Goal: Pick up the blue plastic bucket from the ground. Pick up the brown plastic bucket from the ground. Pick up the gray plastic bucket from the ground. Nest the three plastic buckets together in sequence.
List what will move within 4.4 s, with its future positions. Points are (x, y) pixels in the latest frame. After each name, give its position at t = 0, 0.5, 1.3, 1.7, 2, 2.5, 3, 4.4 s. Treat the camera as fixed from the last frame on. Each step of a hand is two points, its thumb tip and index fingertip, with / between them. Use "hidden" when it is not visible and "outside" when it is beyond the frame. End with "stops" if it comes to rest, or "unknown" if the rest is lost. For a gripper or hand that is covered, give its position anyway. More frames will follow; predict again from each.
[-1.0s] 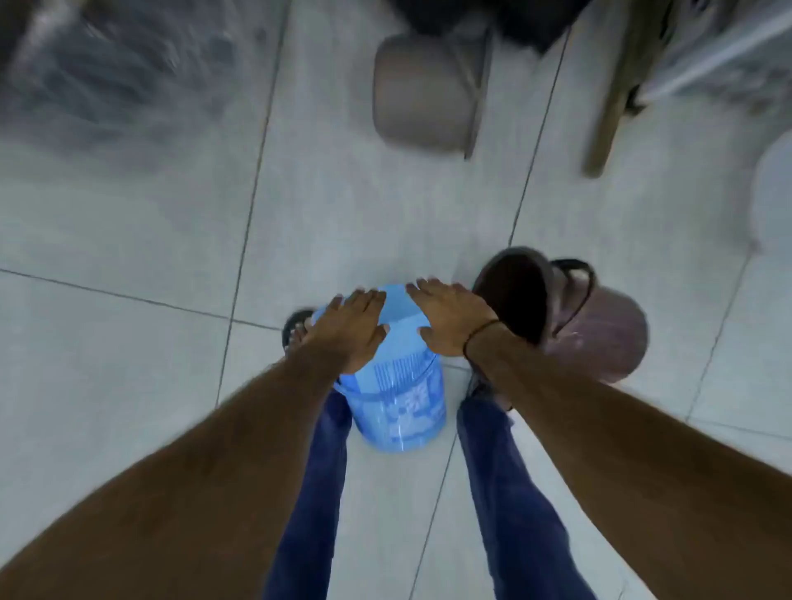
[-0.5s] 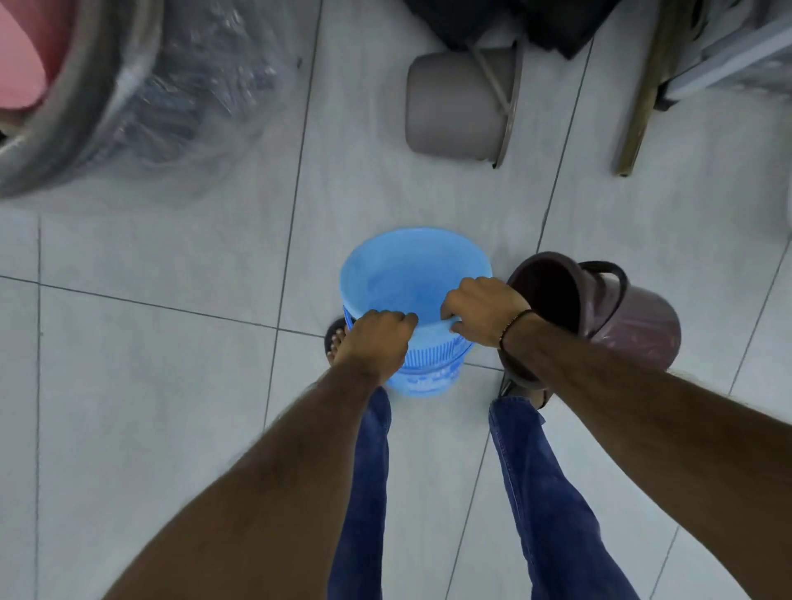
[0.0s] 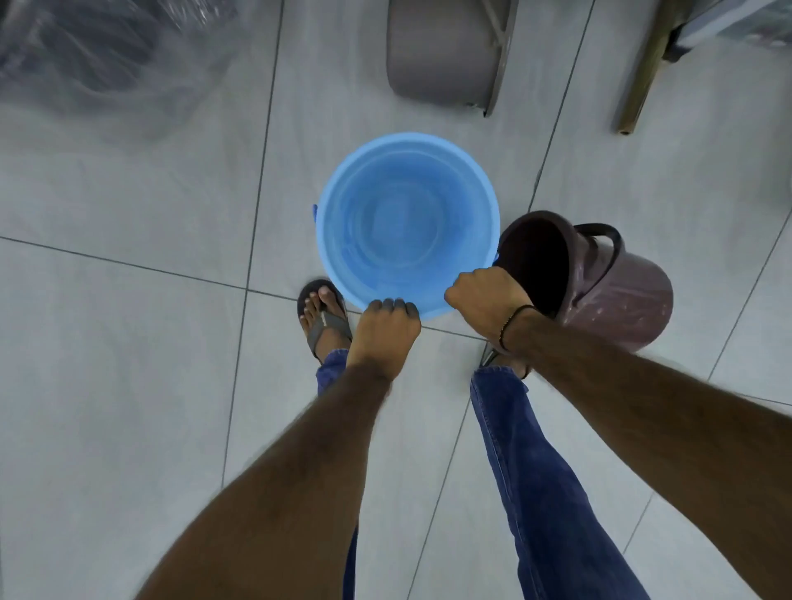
blue plastic bucket: (407, 225) (402, 231) (402, 231) (402, 231) (402, 231) (402, 231) (402, 231) (409, 257)
brown plastic bucket: (587, 286) (586, 299) (642, 183) (641, 206) (661, 201) stops
gray plastic bucket: (448, 49) (448, 49) (448, 49) (448, 49) (448, 49) (446, 52) (501, 9) (404, 260)
left hand: (385, 327)/(400, 314) (553, 338)/(536, 307) (632, 292)/(639, 273) (588, 287)/(601, 273) (587, 156)/(617, 142) (488, 10)/(521, 23) outside/(501, 3) (331, 274)/(310, 264)
right hand: (475, 297)/(462, 300) (588, 283)/(564, 260) (722, 266)/(692, 264) (672, 292)/(656, 292) (677, 208)/(667, 201) (494, 68)/(501, 67) (508, 36)/(503, 29) (467, 243)/(481, 224)

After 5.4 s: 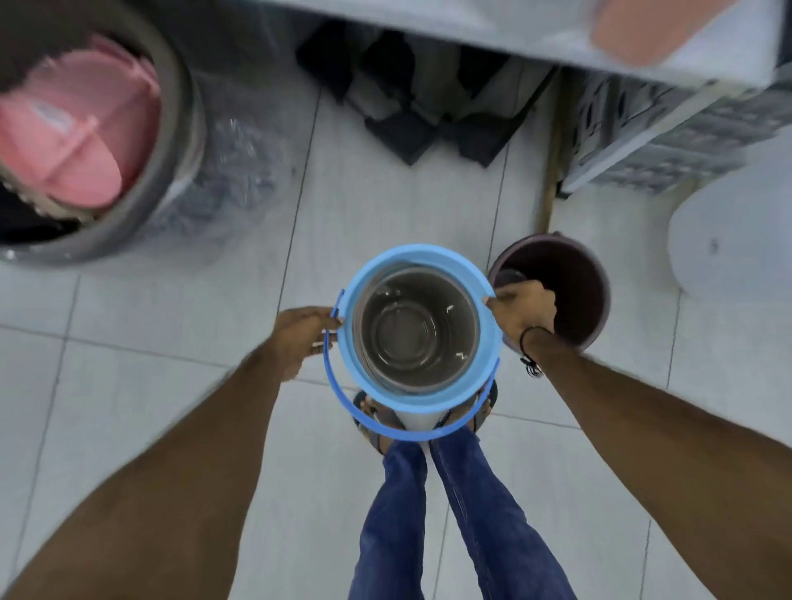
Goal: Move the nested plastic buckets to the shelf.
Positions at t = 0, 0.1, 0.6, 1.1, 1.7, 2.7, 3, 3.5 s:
blue plastic bucket: (418, 328) (445, 316) (606, 283) (549, 304) (533, 307) hidden hidden outside
brown plastic bucket: (557, 285) (557, 285) (557, 285) (557, 285) (542, 308) hidden hidden outside
gray plastic bucket: (416, 329) (442, 316) (620, 279) (559, 296) (544, 302) hidden hidden hidden
left hand: (343, 324)/(342, 317) (369, 303)/(369, 298) (546, 262)/(538, 259) (506, 290)/(501, 290) (487, 292)/(478, 298) unknown
right hand: (487, 298)/(491, 299) (535, 279)/(538, 277) (713, 249)/(714, 249) (625, 285)/(619, 293) (610, 277)/(593, 310) unknown

